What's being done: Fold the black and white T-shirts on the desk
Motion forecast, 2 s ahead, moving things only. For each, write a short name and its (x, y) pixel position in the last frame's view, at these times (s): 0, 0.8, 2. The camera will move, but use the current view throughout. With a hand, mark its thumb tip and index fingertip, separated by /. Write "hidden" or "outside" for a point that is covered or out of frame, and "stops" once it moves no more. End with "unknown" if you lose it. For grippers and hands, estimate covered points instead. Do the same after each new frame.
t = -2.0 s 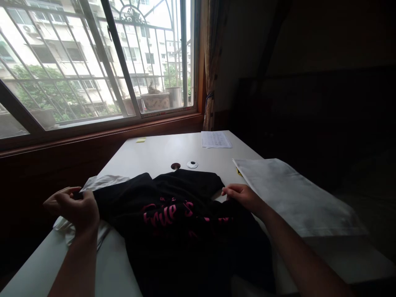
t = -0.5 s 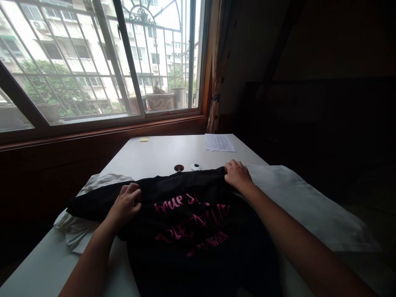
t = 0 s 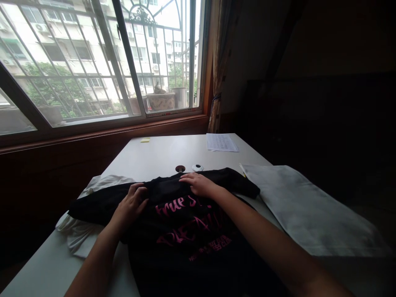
black T-shirt with pink lettering: (190, 224) (188, 219) (188, 205)
left hand: (146, 199)/(148, 192) (144, 193)/(142, 190) (161, 168)/(160, 160)
right hand: (192, 186)/(180, 182) (197, 180)/(190, 172) (221, 153)/(217, 148)

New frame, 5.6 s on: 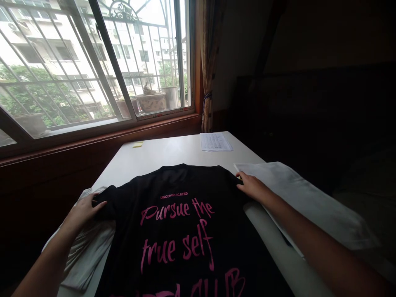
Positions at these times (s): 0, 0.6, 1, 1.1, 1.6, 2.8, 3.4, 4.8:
left hand: (105, 200)/(100, 195) (78, 201)/(80, 201) (107, 185)/(108, 184) (116, 182)/(116, 181) (156, 174)/(156, 169) (155, 177)/(164, 173) (159, 173)/(161, 169) (158, 167)/(154, 165)
right hand: (238, 184)/(236, 177) (253, 172)/(254, 169) (251, 167)/(251, 163) (248, 169)/(247, 164) (231, 173)/(231, 171) (213, 171)/(206, 170) (186, 170)/(183, 169) (185, 171)/(176, 172)

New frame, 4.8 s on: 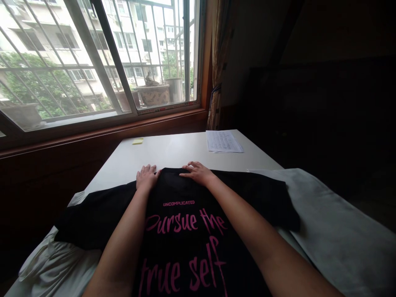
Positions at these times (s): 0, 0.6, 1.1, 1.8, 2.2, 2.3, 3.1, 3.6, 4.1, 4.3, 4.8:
left hand: (160, 169)/(155, 166) (160, 169)/(155, 166) (160, 169)/(155, 166) (160, 169)/(155, 166) (158, 168)/(155, 164) (161, 169)/(161, 163) (234, 190)/(231, 177) (230, 186)/(231, 176) (231, 187)/(234, 177) (231, 188)/(235, 177) (221, 184)/(225, 181)
right hand: (190, 174)/(180, 175) (191, 174)/(181, 175) (196, 174)/(187, 169) (264, 182)/(269, 172) (276, 184)/(284, 185) (277, 184)/(285, 184) (288, 181)/(294, 172) (289, 182)/(297, 171) (289, 183)/(295, 173) (287, 180)/(291, 172) (257, 182)/(257, 171)

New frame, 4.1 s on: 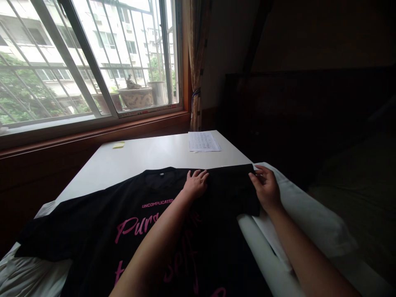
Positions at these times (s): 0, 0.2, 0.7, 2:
left hand: (207, 183)/(210, 174) (207, 184)/(211, 174) (197, 181)/(202, 178) (196, 178)/(194, 173)
right hand: (250, 175)/(256, 166) (248, 172)/(252, 166) (221, 176)/(222, 167) (234, 213)/(231, 213)

